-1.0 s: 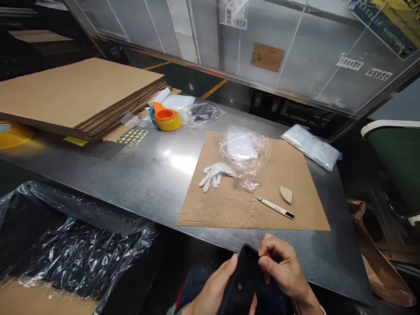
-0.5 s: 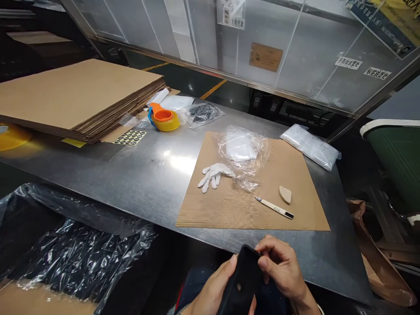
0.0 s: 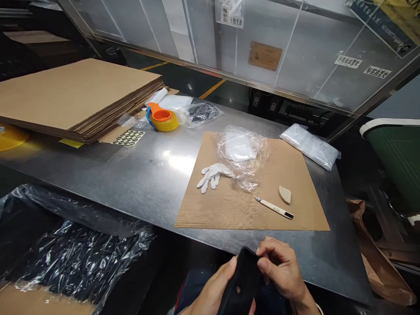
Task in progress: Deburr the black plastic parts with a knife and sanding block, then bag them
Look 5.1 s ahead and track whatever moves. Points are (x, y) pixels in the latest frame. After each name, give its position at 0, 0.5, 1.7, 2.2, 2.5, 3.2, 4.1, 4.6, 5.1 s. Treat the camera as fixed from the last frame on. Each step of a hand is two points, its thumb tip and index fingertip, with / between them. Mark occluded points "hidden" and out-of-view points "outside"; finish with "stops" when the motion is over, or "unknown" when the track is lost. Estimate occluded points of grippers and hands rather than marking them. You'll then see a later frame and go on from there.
black plastic part: (240, 285) (241, 280) (216, 253) (203, 239) (197, 240) (197, 239) (192, 239) (176, 248) (169, 252)
craft knife: (274, 207) (274, 207) (268, 208) (226, 284) (216, 290) (216, 286) (216, 286) (212, 288) (208, 288)
left hand: (236, 250)/(263, 278) (238, 249)/(261, 284) (210, 228)/(230, 249) (191, 223)/(213, 228) (182, 225)/(207, 226) (181, 226)/(209, 226) (172, 234)/(202, 226) (149, 252)/(169, 224) (139, 262)/(153, 225)
right hand: (257, 263)/(256, 259) (259, 258)/(259, 257) (267, 207)/(266, 212) (227, 283)/(230, 302) (216, 284)/(221, 308) (216, 278)/(221, 304) (213, 277)/(215, 303) (224, 280)/(219, 272) (224, 282)/(214, 275)

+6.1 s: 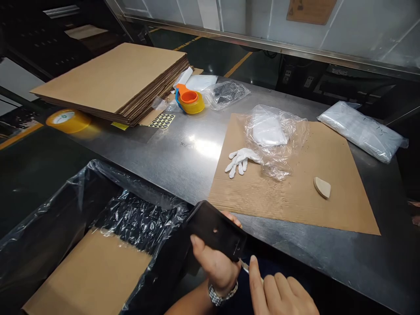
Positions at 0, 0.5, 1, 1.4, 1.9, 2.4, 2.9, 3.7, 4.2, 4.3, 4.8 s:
black plastic part: (216, 231) (230, 226) (235, 230) (236, 230) (237, 230) (237, 231) (239, 230) (241, 230) (242, 226) (242, 225) (252, 236)
craft knife: (259, 278) (273, 255) (278, 274) (278, 273) (279, 271) (280, 273) (282, 272) (279, 269) (285, 286) (288, 283) (309, 206)
left hand: (193, 230)/(219, 214) (218, 210)/(238, 213) (223, 211)/(245, 219) (223, 211)/(246, 220) (224, 211)/(247, 219) (224, 212)/(247, 219) (227, 210)/(249, 221) (230, 208)/(252, 222) unknown
right hand: (264, 276)/(252, 261) (280, 262)/(267, 241) (281, 276)/(270, 256) (282, 276)/(269, 256) (286, 277)/(270, 254) (284, 277)/(269, 258) (292, 275)/(272, 253) (285, 268)/(277, 268) (269, 263)/(267, 286) (273, 255)/(267, 278) (285, 217)/(279, 206)

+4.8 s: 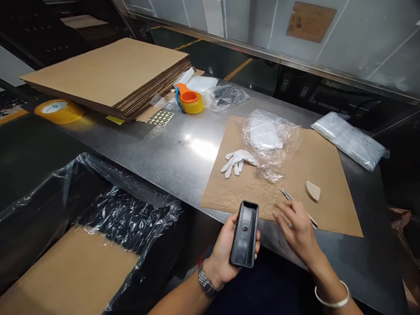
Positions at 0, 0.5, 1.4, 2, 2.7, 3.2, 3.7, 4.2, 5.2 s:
black plastic part: (245, 234) (254, 249) (259, 266) (260, 263) (258, 262) (252, 250) (256, 258) (269, 247) (273, 261)
left hand: (242, 214)/(257, 228) (253, 225)/(262, 235) (255, 234)/(273, 270) (255, 234)/(269, 260) (252, 233)/(270, 249) (248, 228)/(261, 248) (253, 230)/(271, 260) (264, 242)/(269, 225) (265, 277)/(276, 246)
right hand: (276, 216)/(272, 206) (243, 268)/(242, 263) (266, 226)/(258, 224) (272, 229)/(264, 223) (271, 238)/(267, 227) (274, 278)/(256, 259) (286, 248)/(273, 240) (275, 227)/(272, 214) (286, 224)/(278, 226)

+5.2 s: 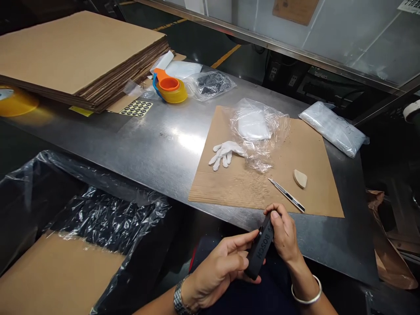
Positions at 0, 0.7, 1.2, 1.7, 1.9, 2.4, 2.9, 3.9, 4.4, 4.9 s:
black plastic part: (261, 247) (261, 246) (260, 247) (260, 248) (260, 247) (261, 238) (256, 227) (252, 216) (250, 200) (252, 197)
left hand: (253, 263)/(263, 233) (256, 260)/(264, 237) (256, 258)/(264, 238) (257, 250)/(264, 240) (255, 246)/(262, 239) (253, 252)/(258, 229) (246, 248)/(251, 220) (242, 223)/(246, 211) (232, 206)/(236, 203) unknown
right hand: (273, 211)/(267, 213) (276, 215)/(270, 214) (276, 218)/(270, 215) (276, 219)/(269, 216) (277, 216)/(269, 216) (274, 207)/(266, 206) (272, 198)/(262, 195) (260, 190)/(255, 189) (249, 172)/(254, 176) (254, 143)/(255, 140)

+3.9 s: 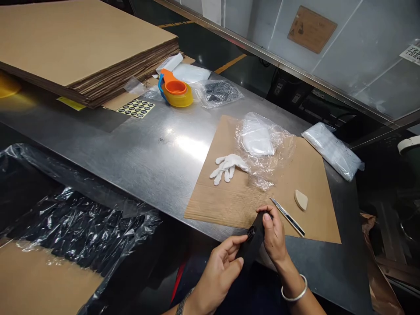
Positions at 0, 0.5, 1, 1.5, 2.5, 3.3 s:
black plastic part: (253, 241) (250, 220) (252, 217) (256, 215) stops
small clear plastic bag: hidden hidden (259, 148) (269, 164) (272, 212) (229, 198)
left hand: (247, 255)/(249, 238) (233, 231)/(236, 224) unknown
right hand: (265, 215)/(259, 212) (252, 191)/(257, 196) (258, 159)/(259, 155) (272, 153)/(267, 158) (274, 222)/(280, 229) (262, 217)/(265, 219)

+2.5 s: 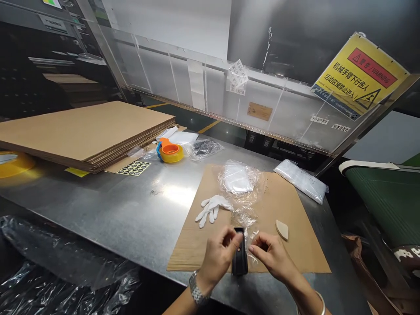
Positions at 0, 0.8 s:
small clear plastic bag: (245, 238) (212, 236)
left hand: (242, 235)/(239, 240) (211, 236)/(217, 227)

